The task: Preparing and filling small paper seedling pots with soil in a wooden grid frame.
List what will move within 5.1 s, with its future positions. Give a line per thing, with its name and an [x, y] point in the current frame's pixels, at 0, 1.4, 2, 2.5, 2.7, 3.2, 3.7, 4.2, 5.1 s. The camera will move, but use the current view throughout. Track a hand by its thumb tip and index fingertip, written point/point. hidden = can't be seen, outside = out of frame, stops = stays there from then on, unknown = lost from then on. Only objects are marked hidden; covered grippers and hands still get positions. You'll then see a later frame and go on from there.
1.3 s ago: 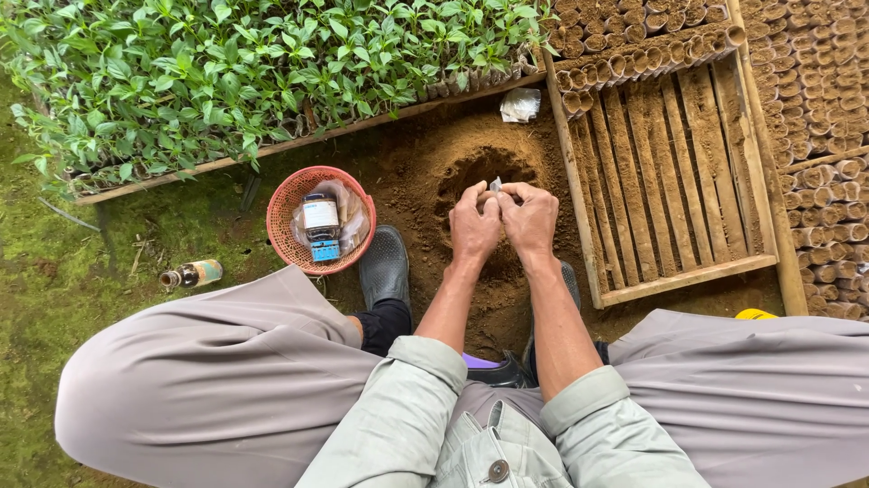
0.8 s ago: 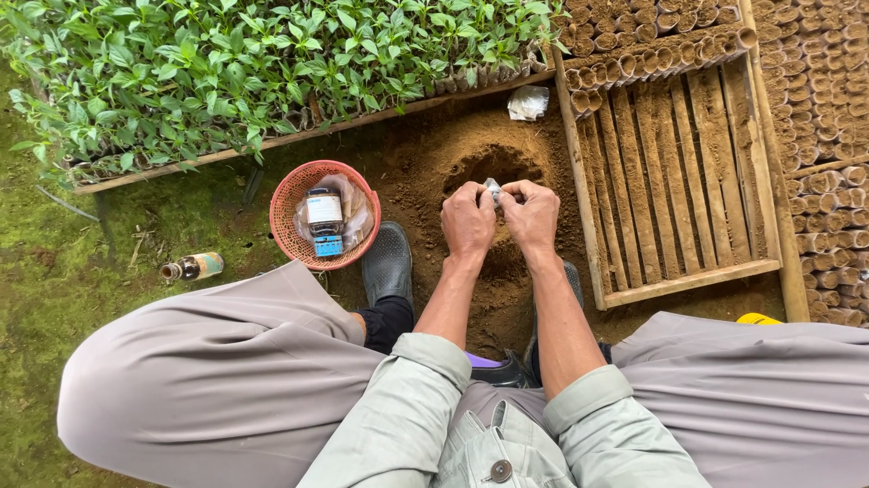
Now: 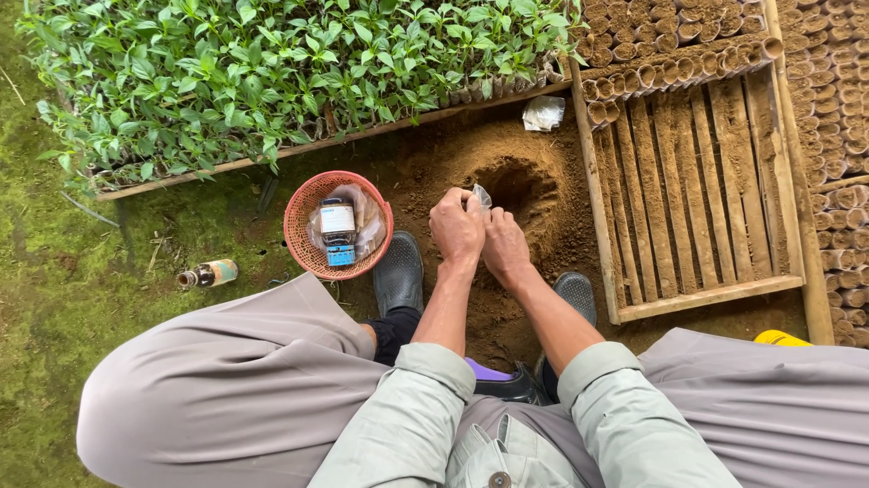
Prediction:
small translucent seedling pot sleeve: [481, 197] [492, 198] [500, 204] [501, 201] [497, 199] [491, 201] [494, 206] [495, 210] [498, 201]
left hand: [475, 201]/[477, 201] [492, 209]/[494, 210] [495, 209]/[496, 207] [499, 206]/[501, 204] [476, 204]/[487, 209] [482, 196]/[488, 195] [482, 192]/[487, 194] [484, 195]/[493, 194] [486, 191]/[496, 187]
right hand: [488, 233]/[489, 220] [508, 205]/[504, 189] [520, 204]/[516, 190] [506, 203]/[508, 197] [506, 203]/[509, 194] [507, 216]/[499, 201] [501, 219]/[498, 219] [505, 221]/[500, 218] [497, 213]/[502, 215]

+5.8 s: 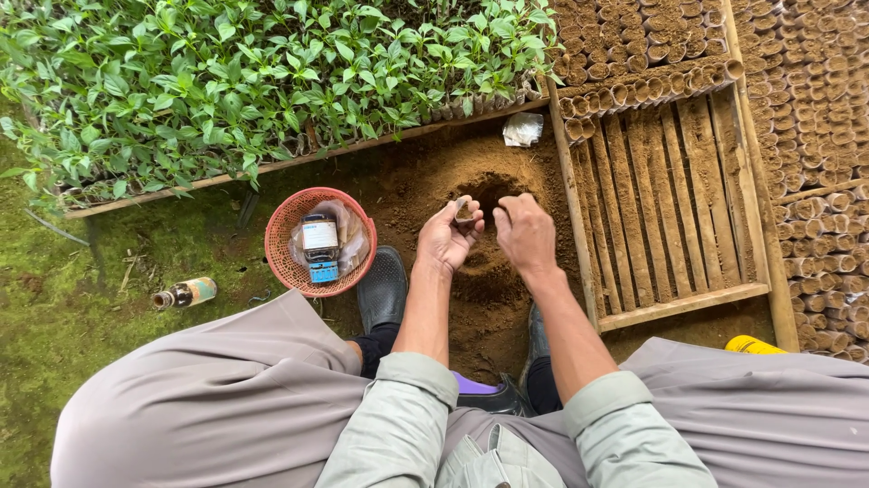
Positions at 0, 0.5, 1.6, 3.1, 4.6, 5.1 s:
right hand: [501, 207]/[501, 204] [468, 267]/[477, 252] [491, 201]/[488, 191] [474, 220]/[470, 205] [479, 202]/[476, 193] [480, 198]/[475, 187]

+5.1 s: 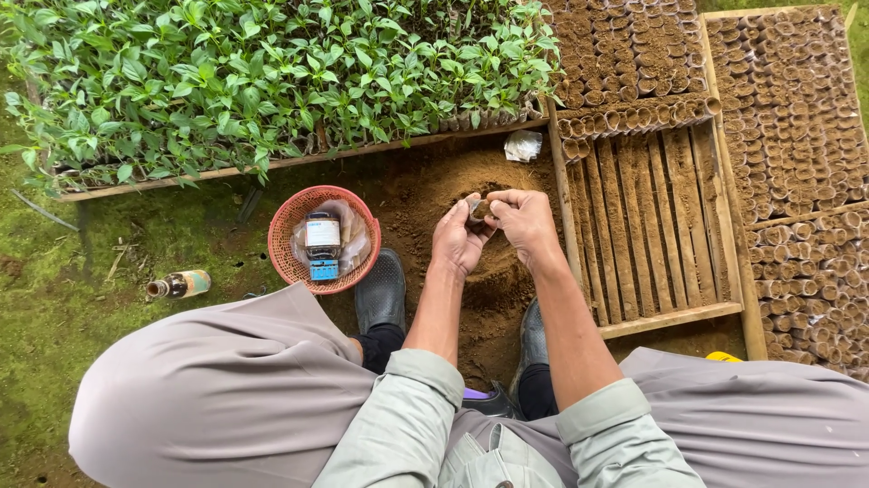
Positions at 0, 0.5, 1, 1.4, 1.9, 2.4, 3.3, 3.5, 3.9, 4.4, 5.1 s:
left hand: [460, 200]/[472, 193] [458, 203]/[471, 198] [460, 206]/[474, 200] [466, 212]/[476, 210] [465, 203]/[471, 205] [456, 199]/[468, 200] [451, 198]/[464, 198] [456, 199]/[468, 198] [461, 201]/[472, 198] [467, 196]/[479, 195] [468, 201]/[481, 199]
right hand: [494, 202]/[488, 192] [496, 216]/[485, 201] [480, 231]/[480, 217] [484, 225]/[488, 223] [491, 215]/[488, 203] [505, 209]/[491, 195] [491, 232]/[491, 224] [493, 207]/[491, 197] [491, 207]/[483, 196] [480, 200]/[484, 197] [491, 206]/[499, 199]

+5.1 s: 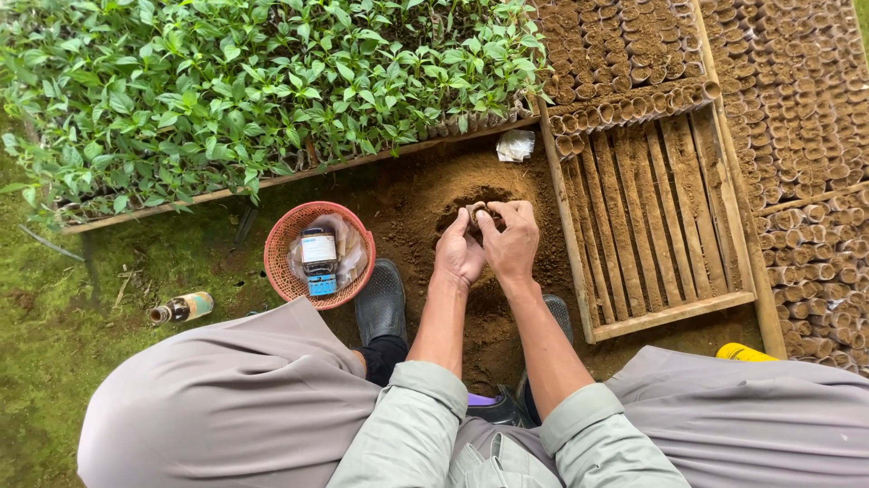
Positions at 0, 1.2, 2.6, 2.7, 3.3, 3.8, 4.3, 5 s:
small translucent seedling pot sleeve: [477, 216] [602, 129] [592, 129] stops
small translucent seedling pot sleeve: hidden hidden hidden [529, 134] [508, 194] [503, 206] [505, 215] [509, 211]
left hand: [459, 208]/[472, 206] [598, 160]/[583, 145] [501, 174]/[504, 172] [501, 175]/[503, 174] [506, 189]/[492, 181] [489, 205]/[477, 188] [490, 208]/[483, 189] [506, 224]/[505, 205]
right hand: [482, 213]/[490, 206] [603, 131]/[602, 127] [529, 145]/[526, 145] [532, 141]/[530, 138] [522, 181]/[521, 191] [522, 201]/[517, 202] [513, 212]/[515, 214] [511, 214]/[511, 212]

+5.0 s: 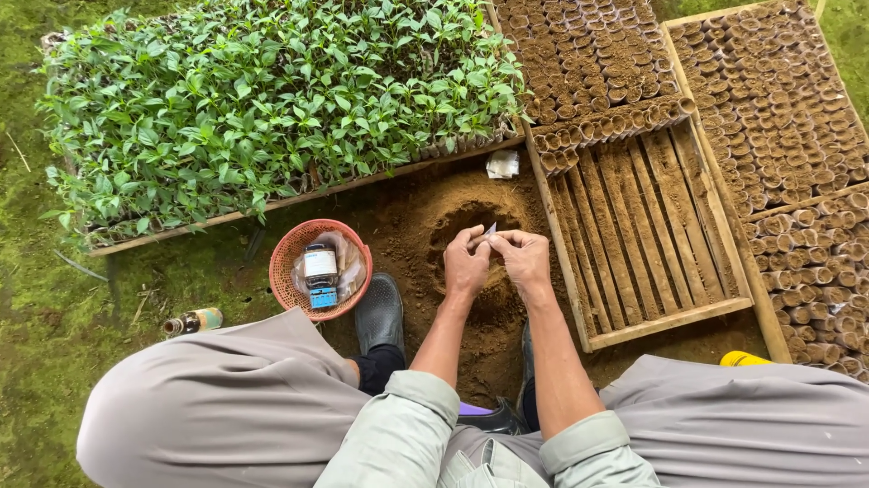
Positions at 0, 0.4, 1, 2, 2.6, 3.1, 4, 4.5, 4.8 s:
small translucent seedling pot sleeve: [489, 235] [482, 236] [466, 241] [453, 235] [463, 230] [464, 231] [469, 236] stops
left hand: [487, 248]/[486, 229] [474, 239]/[475, 238] [461, 247]/[463, 247] [448, 244]/[449, 243] [462, 239]/[462, 239] [467, 241]/[467, 241] [466, 238]/[467, 236] [465, 232]/[470, 230] [456, 231]/[459, 223]
right hand: [489, 237]/[490, 236] [488, 245]/[486, 247] [472, 248]/[469, 247] [463, 275]/[462, 272] [472, 239]/[469, 229] [476, 237]/[470, 225] [472, 238]/[475, 234] [478, 236]/[479, 230] [480, 236]/[480, 234]

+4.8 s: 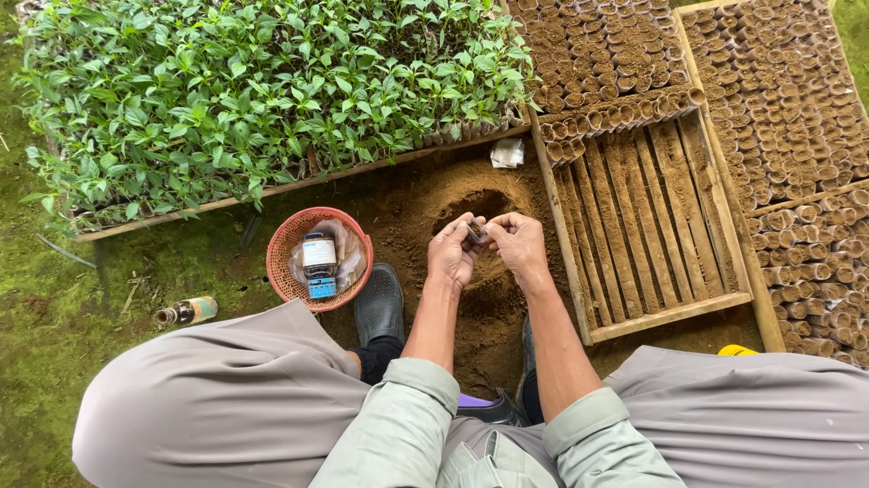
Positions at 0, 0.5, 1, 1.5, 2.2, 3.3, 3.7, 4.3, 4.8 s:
left hand: [463, 222]/[465, 213] [464, 221]/[463, 209] [458, 222]/[452, 213] [465, 227]/[465, 224] [451, 222]/[461, 221] [443, 219]/[451, 219] [447, 218]/[453, 219] stops
right hand: [488, 227]/[488, 226] [481, 232]/[489, 230] [483, 230]/[478, 227] [476, 238]/[474, 236] [472, 263]/[472, 238] [476, 222]/[473, 213] [478, 223]/[472, 213] [477, 220]/[471, 213] [479, 233]/[468, 220]

